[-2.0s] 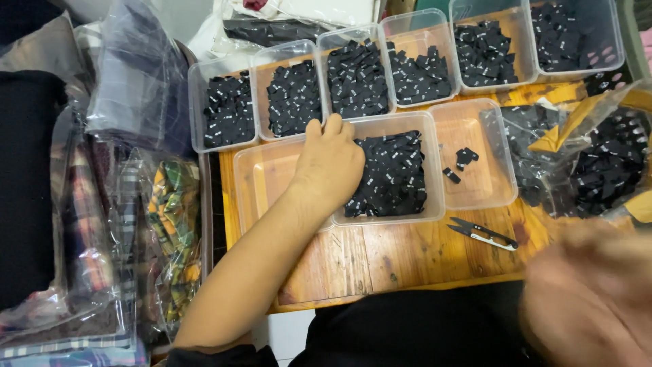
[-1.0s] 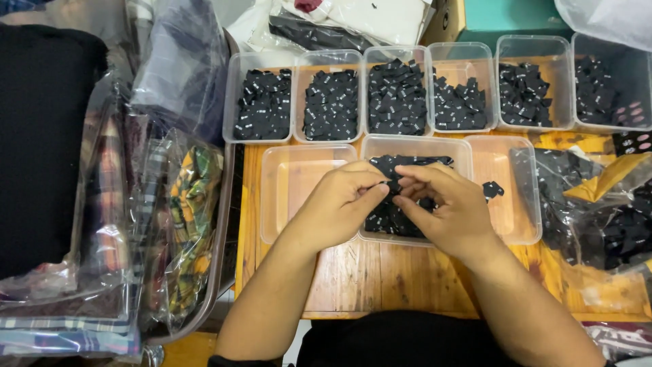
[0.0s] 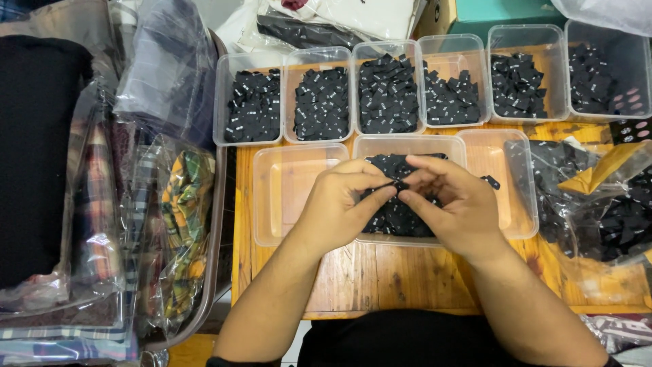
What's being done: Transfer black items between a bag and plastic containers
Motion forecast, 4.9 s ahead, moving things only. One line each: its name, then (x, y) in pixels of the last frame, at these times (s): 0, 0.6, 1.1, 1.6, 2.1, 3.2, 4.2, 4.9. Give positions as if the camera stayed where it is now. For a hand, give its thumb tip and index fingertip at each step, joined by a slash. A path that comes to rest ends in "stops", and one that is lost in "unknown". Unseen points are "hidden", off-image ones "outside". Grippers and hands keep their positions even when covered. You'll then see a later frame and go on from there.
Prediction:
small black fabric label: (398, 185) (391, 182) (401, 184) (399, 190) (327, 202) (334, 221) stops
left hand: (392, 188)/(399, 183) (382, 182)/(399, 180) (394, 198)/(403, 178) (398, 193)/(397, 185) (322, 189)/(326, 197) (339, 166)/(345, 159) (380, 191)/(384, 182) (386, 187)/(392, 185)
right hand: (403, 197)/(410, 163) (409, 192)/(413, 171) (403, 194)/(404, 182) (397, 200)/(401, 186) (457, 156)/(466, 148) (400, 226)/(384, 214) (401, 197)/(393, 173) (400, 195)/(401, 170)

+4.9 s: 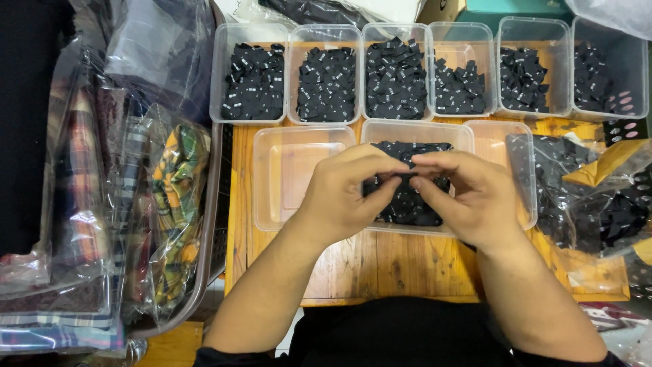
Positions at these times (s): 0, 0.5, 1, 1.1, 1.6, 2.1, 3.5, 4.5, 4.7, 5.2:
small black fabric label: (405, 173) (385, 169) (402, 173) (402, 172) (392, 173) (326, 175) hidden hidden hidden hidden
left hand: (399, 174)/(407, 172) (384, 169)/(399, 176) (393, 172)/(400, 185) (393, 164)/(400, 180) (385, 178)/(387, 169) (331, 181)/(325, 158) (345, 162)/(336, 138) (386, 172)/(395, 157) stops
right hand: (409, 184)/(413, 157) (441, 178)/(445, 161) (410, 181)/(410, 169) (410, 175)/(409, 168) (403, 174)/(400, 155) (416, 170)/(404, 149) (402, 177)/(400, 171) (419, 157)/(406, 154) (421, 164)/(405, 149) (423, 167)/(406, 150)

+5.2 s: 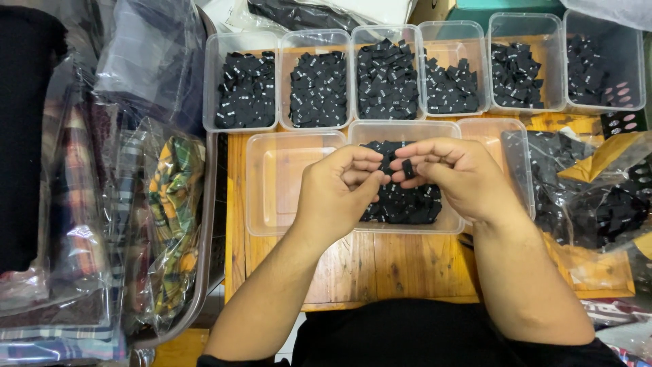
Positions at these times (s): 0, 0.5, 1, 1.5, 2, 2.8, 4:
small black fabric label: (407, 169) (408, 170) (410, 173) (413, 170) (414, 171) (398, 179) (409, 186)
left hand: (379, 175)/(384, 160) (372, 171)/(384, 160) (379, 176)/(383, 159) (375, 173)/(383, 157) (366, 165)/(367, 149) (391, 175)/(397, 164) (401, 185)/(400, 177)
right hand: (416, 167)/(399, 152) (424, 180)/(400, 155) (423, 182)/(404, 154) (418, 175)/(407, 152) (418, 176)/(408, 150) (412, 191)/(422, 116) (425, 187)/(420, 185)

